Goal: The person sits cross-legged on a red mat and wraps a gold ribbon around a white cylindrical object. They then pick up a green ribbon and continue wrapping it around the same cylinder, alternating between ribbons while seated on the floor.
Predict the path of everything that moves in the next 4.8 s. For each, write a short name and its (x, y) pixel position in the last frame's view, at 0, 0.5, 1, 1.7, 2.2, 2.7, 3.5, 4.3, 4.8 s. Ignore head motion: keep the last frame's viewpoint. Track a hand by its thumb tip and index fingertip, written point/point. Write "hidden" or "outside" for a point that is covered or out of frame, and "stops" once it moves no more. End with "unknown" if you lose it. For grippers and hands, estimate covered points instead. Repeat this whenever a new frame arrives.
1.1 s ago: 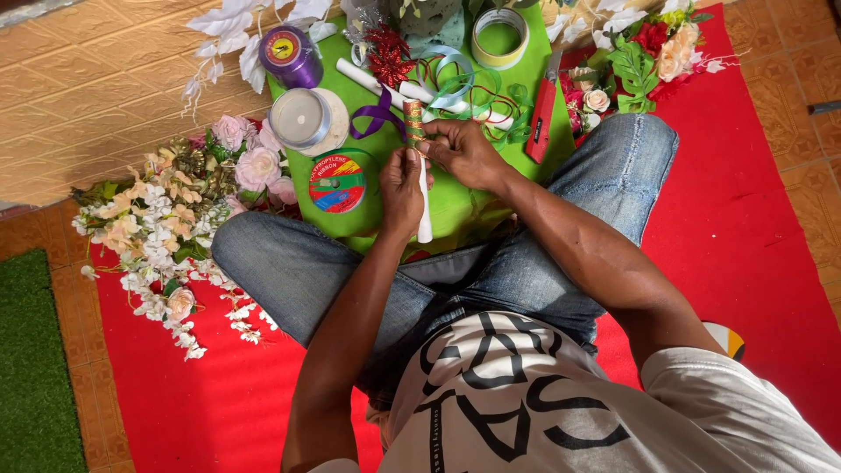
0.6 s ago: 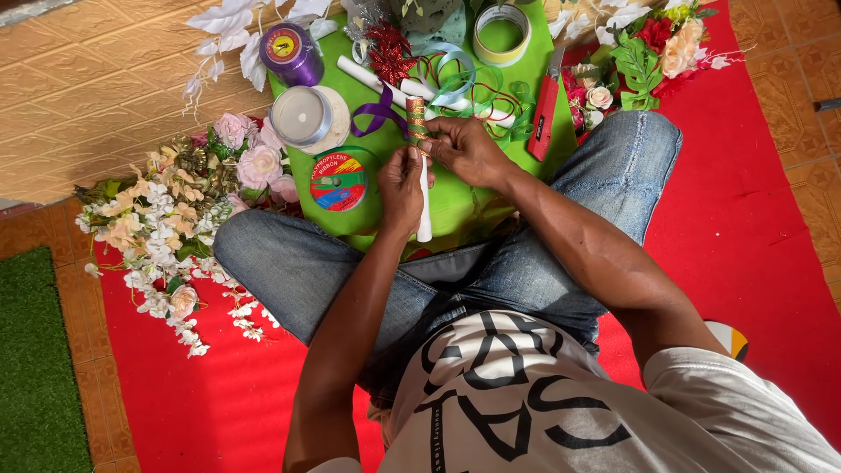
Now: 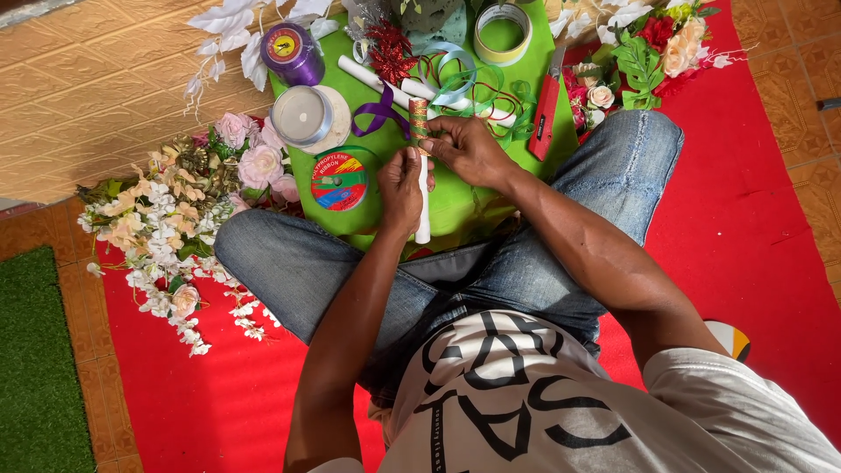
white cylindrical stick: (420, 171) (420, 171) (419, 171) (419, 173) (419, 173) (420, 172) (400, 170) (411, 169) (414, 169)
gold and green patterned ribbon: (418, 124) (416, 125) (417, 124) (417, 128) (417, 127) (417, 127) (397, 138) (413, 134) (418, 132)
left hand: (411, 149)/(424, 155) (410, 150)/(422, 156) (408, 150)/(422, 157) (407, 151)/(425, 163) (410, 152)/(424, 163) (413, 151)/(425, 162) (387, 146)/(410, 152) (404, 147)/(415, 164) (411, 150)/(425, 163)
right hand: (425, 145)/(417, 136) (419, 150)/(410, 142) (418, 150)/(409, 141) (418, 152)/(412, 148) (417, 152)/(413, 148) (418, 153)/(415, 148) (424, 160)/(423, 166) (427, 144)/(428, 145) (422, 154)/(427, 157)

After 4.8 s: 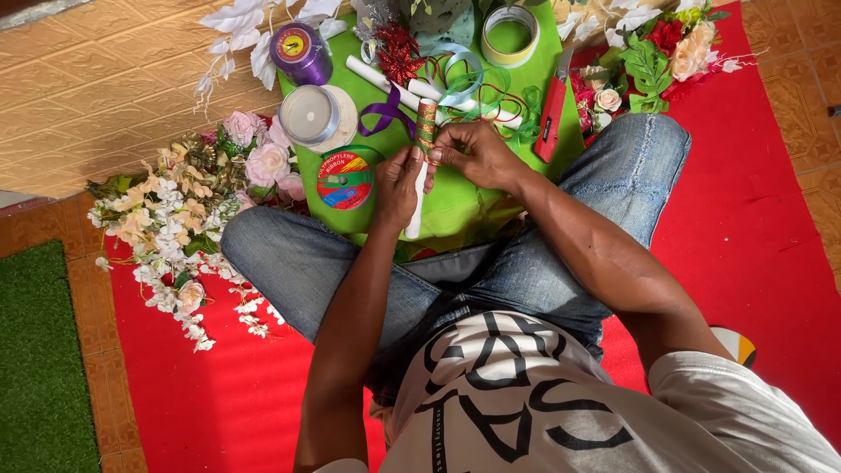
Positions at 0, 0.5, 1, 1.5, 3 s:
gold and green patterned ribbon: (424, 133) (421, 134) (422, 136) (425, 136) (407, 133)
left hand: (417, 150)/(431, 164) (410, 148)/(420, 156) (419, 153)/(421, 158) (419, 151)/(427, 155) (402, 146)/(403, 146)

